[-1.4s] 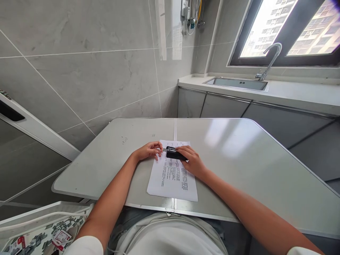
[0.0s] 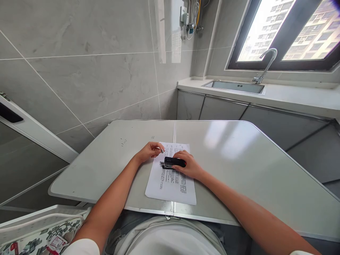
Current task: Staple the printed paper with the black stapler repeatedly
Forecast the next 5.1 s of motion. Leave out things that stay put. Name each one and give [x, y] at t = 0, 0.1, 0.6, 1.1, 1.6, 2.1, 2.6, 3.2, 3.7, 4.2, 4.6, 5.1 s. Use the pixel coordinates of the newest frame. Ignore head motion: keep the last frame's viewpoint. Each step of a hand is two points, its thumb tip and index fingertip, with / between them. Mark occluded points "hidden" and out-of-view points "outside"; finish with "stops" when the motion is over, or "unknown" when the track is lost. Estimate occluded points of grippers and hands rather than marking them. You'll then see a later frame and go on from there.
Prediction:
black stapler with orange button: [174, 163] [174, 163] [172, 164] [175, 164] [175, 164] [175, 164] [174, 164] [178, 154] stops
small strip of staples: [161, 150] [164, 154] [179, 146] [190, 140] [204, 139] [205, 138] stops
left hand: [162, 152]/[162, 152] [163, 155]/[163, 154] [165, 154]/[165, 153] [152, 139]/[153, 140] [154, 143]/[157, 141] [153, 144]/[156, 141] [154, 145]/[155, 145] [164, 149]/[163, 142] [169, 157]/[169, 150] stops
right hand: [173, 166]/[172, 159] [172, 167]/[169, 156] [171, 168]/[164, 156] [189, 147]/[188, 141] [201, 146]/[203, 143] [199, 145]/[200, 142] [176, 160]/[172, 154] [178, 157]/[177, 151] stops

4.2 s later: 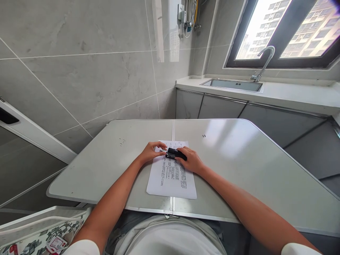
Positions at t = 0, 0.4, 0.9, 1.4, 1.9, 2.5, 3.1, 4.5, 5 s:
black stapler with orange button: [176, 154] [176, 155] [177, 155] [180, 152] [177, 160] [197, 138] [196, 146] [189, 146] [189, 146]
printed white paper: [172, 169] [172, 169] [172, 169] [172, 169] [172, 169] [176, 168] [175, 169] [176, 180] [176, 180]
left hand: [167, 154]/[167, 149] [167, 155]/[168, 151] [166, 156]/[167, 151] [164, 152]/[165, 149] [169, 165]/[171, 154] [165, 150]/[167, 144] [165, 151]/[166, 145] [168, 157]/[170, 151] [168, 158]/[170, 151]
right hand: [177, 157]/[176, 152] [176, 157]/[175, 153] [177, 157]/[176, 152] [179, 155]/[178, 149] [176, 163]/[174, 157] [196, 139]/[197, 136] [196, 147]/[194, 143] [192, 147]/[183, 142] [191, 147]/[183, 142]

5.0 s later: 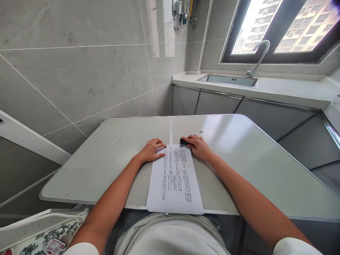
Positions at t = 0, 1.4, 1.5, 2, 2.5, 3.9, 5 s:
black stapler with orange button: [186, 142] [183, 143] [183, 143] [185, 140] [182, 144] [180, 146] [179, 146]
printed white paper: [174, 177] [174, 177] [173, 178] [175, 176] [176, 183] [172, 186] [172, 187]
left hand: [165, 155]/[167, 148] [166, 155]/[167, 148] [165, 155]/[167, 148] [165, 155]/[167, 148] [176, 158]/[179, 151] [174, 160]/[178, 155] [174, 160]/[178, 155]

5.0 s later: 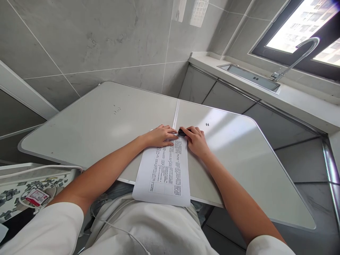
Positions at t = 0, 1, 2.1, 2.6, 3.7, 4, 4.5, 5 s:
black stapler with orange button: [182, 132] [182, 134] [177, 130] [156, 134] [205, 149] [153, 124] stops
printed white paper: [165, 169] [165, 168] [155, 154] [149, 151] [196, 162] stops
left hand: [174, 145]/[178, 141] [172, 143]/[177, 142] [162, 131]/[166, 130] [145, 116]/[151, 116] [147, 119]/[153, 119] stops
right hand: [189, 136]/[180, 128] [186, 137]/[177, 132] [177, 135]/[181, 135] [159, 141]/[160, 138] [206, 145]/[202, 145] [201, 126]/[203, 124] [181, 130]/[184, 123] [174, 128]/[169, 122]

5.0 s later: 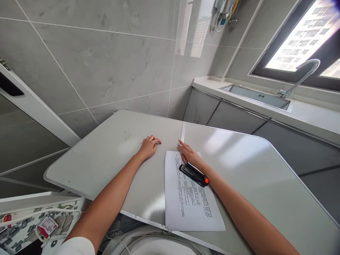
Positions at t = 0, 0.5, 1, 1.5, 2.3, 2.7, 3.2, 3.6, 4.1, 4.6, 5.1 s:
printed white paper: [190, 190] [190, 190] [190, 190] [155, 166] [152, 168] [153, 170] [153, 171] [155, 177] [154, 176] [157, 168] [157, 169]
left hand: [155, 144]/[161, 144] [154, 142]/[159, 144] [154, 142]/[159, 144] [151, 135]/[154, 136] [151, 141]/[153, 139] [152, 142]/[151, 140] [153, 142]/[155, 136] [152, 144]/[154, 138] [152, 144]/[153, 139] [154, 144]/[158, 142] [155, 146]/[158, 146]
right hand: [182, 153]/[176, 147] [171, 153]/[172, 143] [175, 155]/[178, 145] [160, 140]/[165, 133] [163, 148]/[161, 142] [162, 149]/[161, 143] [159, 150]/[162, 141] [159, 153]/[162, 144] [158, 153]/[160, 144] [162, 148]/[164, 139] [162, 148]/[164, 140]

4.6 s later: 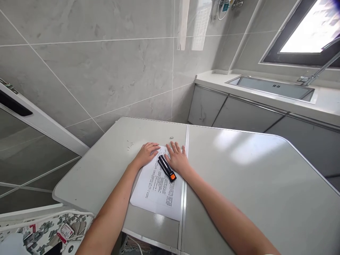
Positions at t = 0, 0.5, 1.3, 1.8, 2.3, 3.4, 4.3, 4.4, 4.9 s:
black stapler with orange button: [167, 169] [167, 169] [165, 168] [166, 172] [161, 178] [161, 178] [161, 178] [161, 178] [185, 172]
printed white paper: [159, 182] [159, 183] [160, 181] [159, 183] [157, 182] [163, 186] [188, 183] [188, 183] [186, 186]
left hand: [157, 151]/[161, 148] [159, 153]/[161, 152] [158, 154]/[160, 154] [155, 149]/[158, 149] [154, 147]/[154, 149] [164, 152]/[166, 147] [171, 164]/[178, 160] [170, 163]/[178, 159] [172, 169]/[179, 160]
right hand: [165, 155]/[167, 145] [166, 155]/[168, 146] [169, 172]/[166, 167] [168, 170]/[167, 164] [177, 165]/[176, 162] [186, 176]/[180, 175] [207, 168]/[201, 167] [202, 169]/[198, 165] [191, 173]/[187, 165]

